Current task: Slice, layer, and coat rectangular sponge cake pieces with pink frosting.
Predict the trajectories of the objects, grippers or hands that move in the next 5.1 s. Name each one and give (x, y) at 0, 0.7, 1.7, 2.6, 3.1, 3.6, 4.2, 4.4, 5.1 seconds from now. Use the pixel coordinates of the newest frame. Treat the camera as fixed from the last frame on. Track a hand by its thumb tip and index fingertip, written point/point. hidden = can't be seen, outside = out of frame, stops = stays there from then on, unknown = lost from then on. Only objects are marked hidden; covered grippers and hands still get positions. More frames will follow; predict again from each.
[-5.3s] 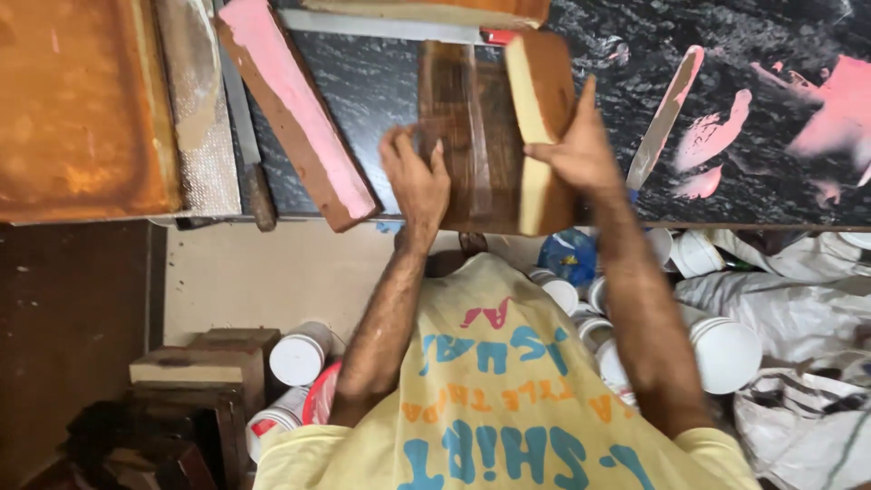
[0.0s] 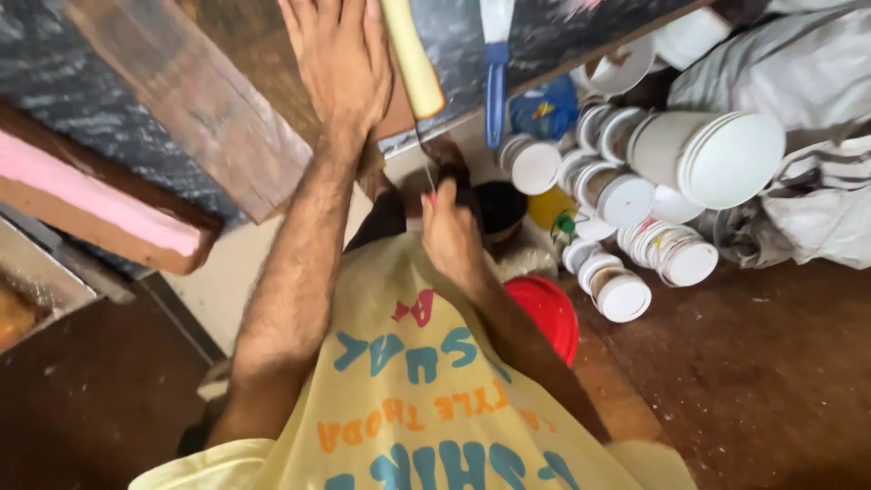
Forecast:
long sponge cake strip with pink frosting: (95, 197) (95, 197) (95, 197) (95, 197) (172, 275) (128, 257) (73, 234) stops
brown-crusted sponge cake block: (395, 82) (331, 4) (331, 4) (331, 4) (331, 4) (331, 4) (331, 4) (312, 54) (343, 113)
long yellow sponge slice: (412, 54) outside (116, 215) (48, 206) outside (12, 247) (38, 221) stops
long knife with red handle: (419, 143) (279, 2) (279, 2) (279, 2) (279, 2) (279, 2) (279, 2) (280, 84) (384, 204)
narrow wooden board: (184, 95) (184, 95) (184, 95) (184, 95) (184, 95) (167, 141) (162, 163) (191, 162) (191, 162)
left hand: (371, 4)/outside (405, 78)/(361, 9) (191, 381)/(41, 297) (156, 289)/(180, 266) outside unknown
right hand: (422, 188)/(440, 183) (459, 106)/(490, 81) outside outside outside (39, 255)/(34, 233) (348, 198)/(358, 184) (311, 205)/(297, 144) (373, 214)/(387, 197)

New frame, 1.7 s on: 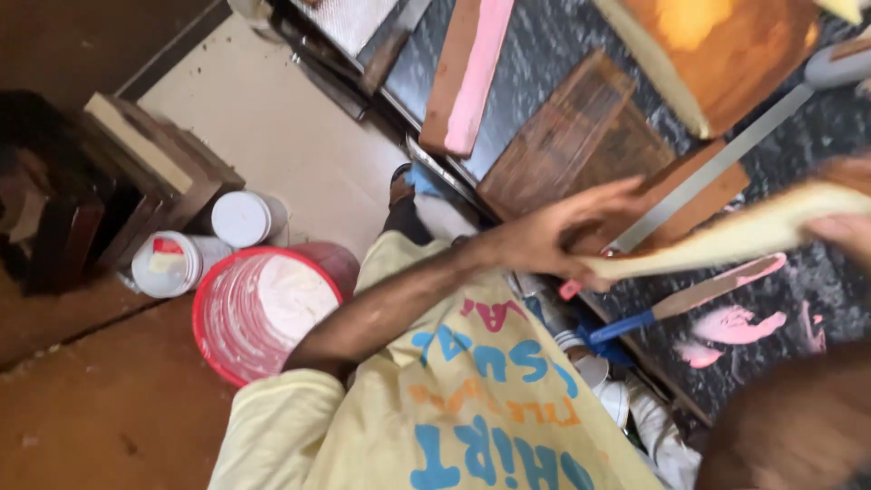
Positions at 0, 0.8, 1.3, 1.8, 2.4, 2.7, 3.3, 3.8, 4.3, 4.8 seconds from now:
long sponge cake strip with pink frosting: (470, 61) (470, 61) (431, 136) (435, 96) (438, 45) stops
brown-crusted sponge cake block: (674, 197) (674, 197) (674, 197) (674, 197) (674, 197) (645, 206) (604, 227) (604, 243) (603, 235) (617, 239)
long yellow sponge slice: (728, 238) (496, 49) (446, 18) (461, 28) (477, 38) stops
long knife with red handle: (701, 177) (701, 177) (701, 177) (701, 177) (701, 177) (651, 209) (584, 287) (615, 266) (606, 258) (602, 255)
narrow wooden board: (555, 136) (555, 136) (555, 136) (543, 114) (521, 109) (531, 132) stops
left hand: (601, 285)/(632, 182) (469, 152)/(484, 161) (448, 5)/outside unknown
right hand: (803, 177)/(826, 153) outside outside (509, 81)/(512, 67) (600, 272)/(608, 273) (582, 249)/(634, 235) (584, 288)/(588, 287) (581, 282)/(584, 290) (576, 273)/(580, 280) (562, 276)/(569, 281)

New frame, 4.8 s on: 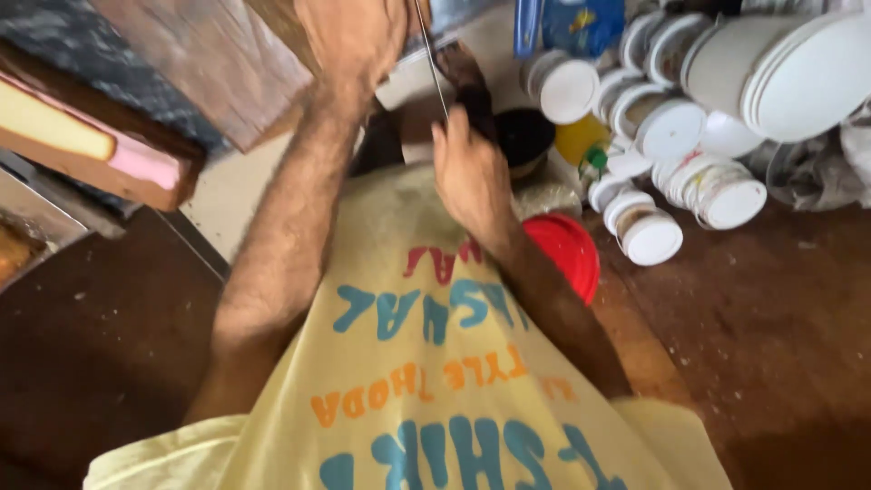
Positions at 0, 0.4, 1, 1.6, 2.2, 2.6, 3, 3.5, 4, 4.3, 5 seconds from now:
long sponge cake strip with pink frosting: (82, 139) (82, 139) (82, 139) (82, 139) (82, 139) (82, 139) (82, 139) (82, 139) (82, 139) (15, 166) (81, 130)
brown-crusted sponge cake block: (408, 20) (336, 23) (224, 26) stops
long yellow sponge slice: (48, 120) (48, 120) (48, 120) (48, 120) (48, 120) (48, 120) (48, 120) (48, 120) (48, 120) outside (47, 102)
small yellow sponge scrap: hidden (437, 25) (475, 11) (268, 165) (95, 268) (109, 261) (106, 260) (107, 260) (139, 279) (138, 268) (136, 239)
long knife with red handle: (429, 54) (424, 47) (300, 72) (257, 7) outside outside outside outside (155, 20) outside outside
right hand: (431, 134)/(448, 122) (428, 112)/(443, 105) (473, 33)/(496, 15) (282, 151)/(276, 112) (106, 248)/(83, 244) (164, 256)/(110, 257) (168, 256)/(110, 254) (165, 249)/(96, 249) (318, 222)/(315, 178) (296, 74)/(269, 22) (18, 156)/(64, 136)

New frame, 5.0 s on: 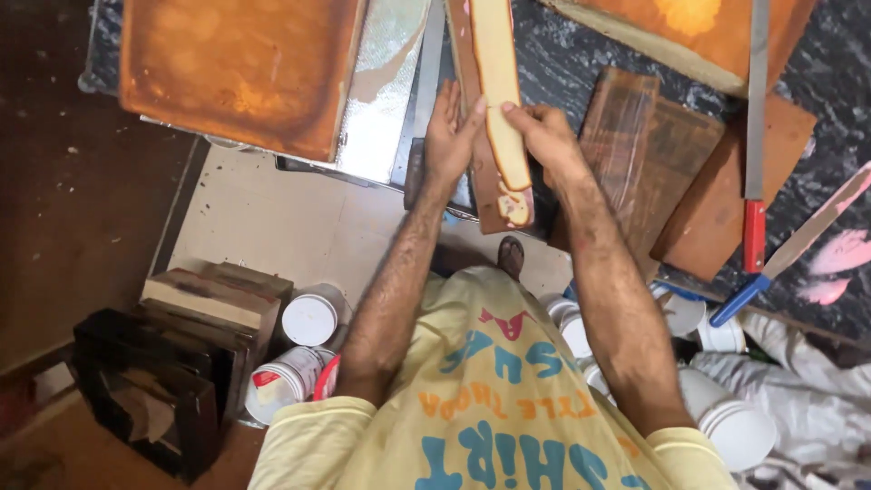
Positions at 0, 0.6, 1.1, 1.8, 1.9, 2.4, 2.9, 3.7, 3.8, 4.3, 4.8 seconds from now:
long sponge cake strip with pink frosting: (476, 109) (474, 111) (484, 85) (471, 86) (472, 94) (508, 93) (575, 159) stops
long yellow sponge slice: (501, 88) (497, 85) (519, 74) hidden hidden hidden hidden hidden hidden hidden hidden
small yellow sponge scrap: (514, 207) (497, 207) (506, 213) hidden hidden hidden hidden hidden hidden hidden hidden
long knife with red handle: (757, 116) (757, 116) (757, 116) (757, 116) (757, 116) (757, 116) (757, 116) (700, 237) (738, 142) (740, 133) (721, 122)
palette knife with blue handle: (796, 245) (796, 245) (796, 245) (796, 245) (796, 245) (796, 245) (793, 309) (779, 325) outside (799, 317) outside
left hand: (482, 105)/(448, 78) (475, 79)/(467, 66) outside (417, 192)/(413, 130) (442, 174)/(422, 117) (511, 152)/(472, 94) (732, 296)/(748, 262) (781, 293)/(794, 248) (780, 287)/(793, 248) (787, 286)/(797, 250) (772, 290)/(788, 252)
right hand: (508, 107)/(510, 115) (484, 110)/(492, 100) (499, 111)/(504, 79) (515, 129)/(534, 97) (502, 137)/(524, 105) (556, 193)/(585, 160) (750, 357)/(804, 350) (767, 380)/(768, 372) (831, 399)/(822, 394) (802, 369)/(817, 357) outside

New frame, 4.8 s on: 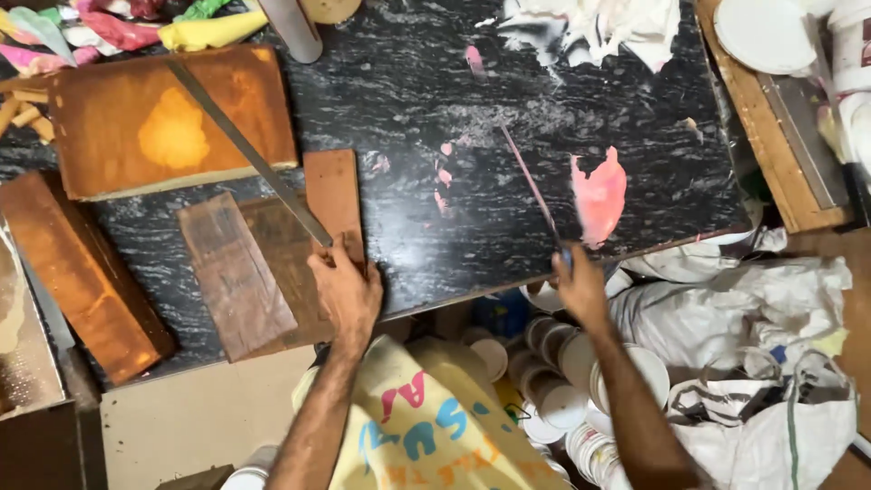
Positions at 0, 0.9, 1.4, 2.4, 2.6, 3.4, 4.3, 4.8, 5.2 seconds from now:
long knife with red handle: (259, 166) (285, 183) stops
palette knife with blue handle: (538, 197) (490, 189) (634, 236) (657, 221) (539, 238) (550, 204) hidden hidden hidden
left hand: (363, 268)/(336, 235) (309, 294)/(283, 280) (292, 287)/(270, 275) (271, 291)/(252, 285) (300, 275)/(286, 267) (354, 249)/(346, 239) unknown
right hand: (559, 258)/(566, 239) (519, 220)/(518, 192) (625, 296)/(625, 285) (638, 285)/(627, 259) (609, 275)/(599, 248) (554, 258)/(567, 230) outside unknown

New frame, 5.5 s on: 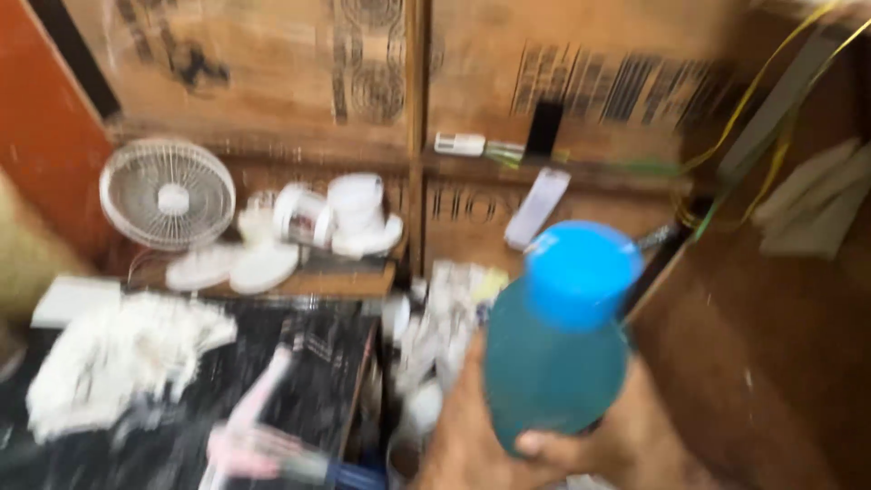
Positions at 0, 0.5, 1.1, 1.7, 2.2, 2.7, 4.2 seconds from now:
teal plastic water bottle: (555, 361) (487, 457) (502, 433) (498, 434) (524, 429) (463, 358) outside
blue bottle cap: (581, 269) (530, 437) (545, 401) (529, 422) (693, 399) (602, 415) (639, 463)
left hand: (562, 455)/(486, 324) (500, 488)/(486, 407) (500, 451)/(491, 383) (505, 459)/(495, 386) (519, 461)/(504, 369) (484, 415)/(464, 408) outside/(545, 448)
right hand: (534, 428)/(558, 304) (506, 470)/(507, 442) (535, 449)/(518, 401) (529, 464)/(512, 420) (677, 439)/(692, 395) (617, 409)/(624, 371) outside/(644, 446)

